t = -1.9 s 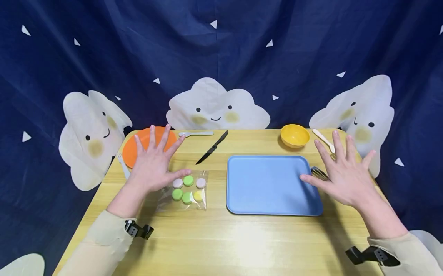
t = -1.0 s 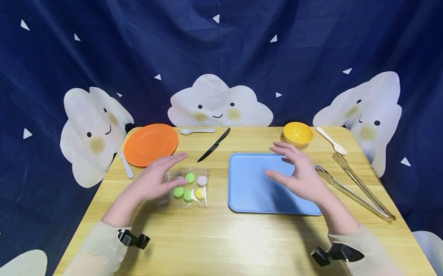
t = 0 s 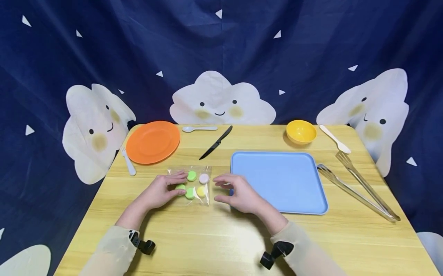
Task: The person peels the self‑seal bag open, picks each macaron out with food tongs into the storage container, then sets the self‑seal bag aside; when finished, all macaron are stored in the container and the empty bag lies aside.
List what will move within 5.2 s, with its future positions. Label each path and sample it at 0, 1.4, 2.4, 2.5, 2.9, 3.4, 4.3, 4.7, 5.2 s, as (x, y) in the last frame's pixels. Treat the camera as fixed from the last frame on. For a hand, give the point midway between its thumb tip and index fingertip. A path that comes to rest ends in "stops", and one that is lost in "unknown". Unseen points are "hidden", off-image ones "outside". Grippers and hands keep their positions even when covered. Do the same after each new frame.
right hand: (212, 191) (205, 196) (204, 191) (203, 191) (209, 188) (213, 183) (208, 175) (213, 171) (215, 170)

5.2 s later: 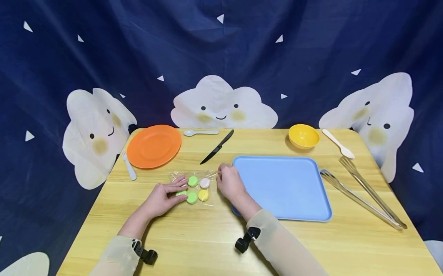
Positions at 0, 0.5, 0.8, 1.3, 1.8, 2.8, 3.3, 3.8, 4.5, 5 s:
metal food tongs: (364, 195) (364, 195) (364, 195) (364, 195) (364, 195) (360, 189) (360, 187) (350, 181) (295, 181) (268, 182)
left hand: (186, 193) (182, 190) (181, 192) (180, 190) (179, 188) (177, 190) stops
right hand: (217, 174) (212, 188) (215, 188) (245, 180) (307, 177) (364, 195) (363, 196) (355, 192) (304, 190) (275, 188)

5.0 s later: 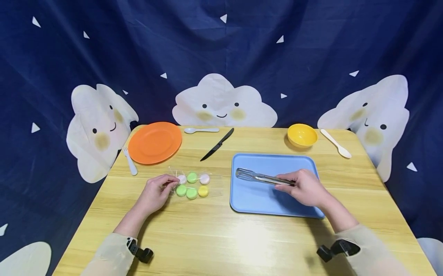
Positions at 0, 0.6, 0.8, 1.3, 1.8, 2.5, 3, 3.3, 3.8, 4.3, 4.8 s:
metal food tongs: (267, 179) (237, 180) (232, 180) (231, 180) (230, 179) (226, 179) (249, 174) (266, 168) (274, 168) (260, 172) (237, 180)
pale pink macaron: (204, 179) (204, 179) (204, 179) (204, 179) (204, 179) (204, 179) (225, 172) (242, 163) (252, 163) stops
right hand: (274, 184) (243, 185) (238, 185) (235, 183) (237, 183) (233, 184) (257, 178) (274, 174) (282, 174) (267, 178) (244, 184)

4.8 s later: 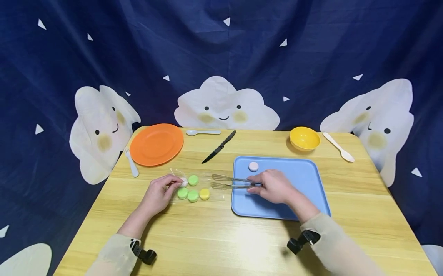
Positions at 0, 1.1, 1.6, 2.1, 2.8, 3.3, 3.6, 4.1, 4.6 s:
metal food tongs: (239, 183) (227, 191) (239, 181) (270, 174) (295, 174) (286, 171) (265, 177) (238, 185) (223, 183)
yellow macaron: (204, 194) (205, 193) (216, 182) (245, 169) (272, 166) stops
right hand: (246, 187) (234, 194) (248, 185) (278, 179) (305, 179) (293, 179) (273, 183) (246, 189) (230, 187)

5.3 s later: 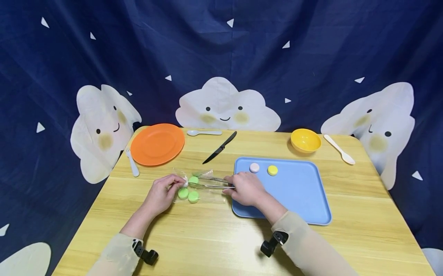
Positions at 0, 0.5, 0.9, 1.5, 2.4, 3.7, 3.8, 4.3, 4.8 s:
metal food tongs: (215, 183) (226, 184) (247, 185) (292, 182) (318, 182) (251, 185) (247, 185) (229, 187) (216, 190)
green macaron: (194, 181) (204, 183) (223, 182) (265, 173) (293, 171) stops
right hand: (223, 190) (234, 188) (256, 190) (299, 191) (326, 188) (259, 188) (255, 189) (237, 189) (225, 192)

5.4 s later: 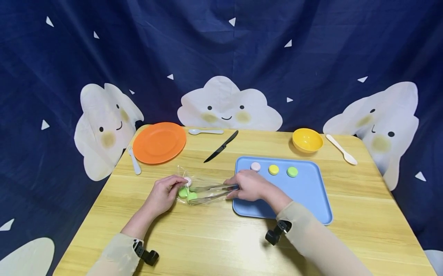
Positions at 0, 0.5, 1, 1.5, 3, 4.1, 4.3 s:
metal food tongs: (215, 192) (220, 189) (236, 184) (254, 181) (257, 185) (214, 182) (210, 182)
green macaron: (192, 197) (198, 193) (213, 186) (228, 181) (255, 183) hidden hidden
right hand: (224, 193) (230, 190) (246, 186) (263, 184) (265, 189) (221, 187) (218, 186)

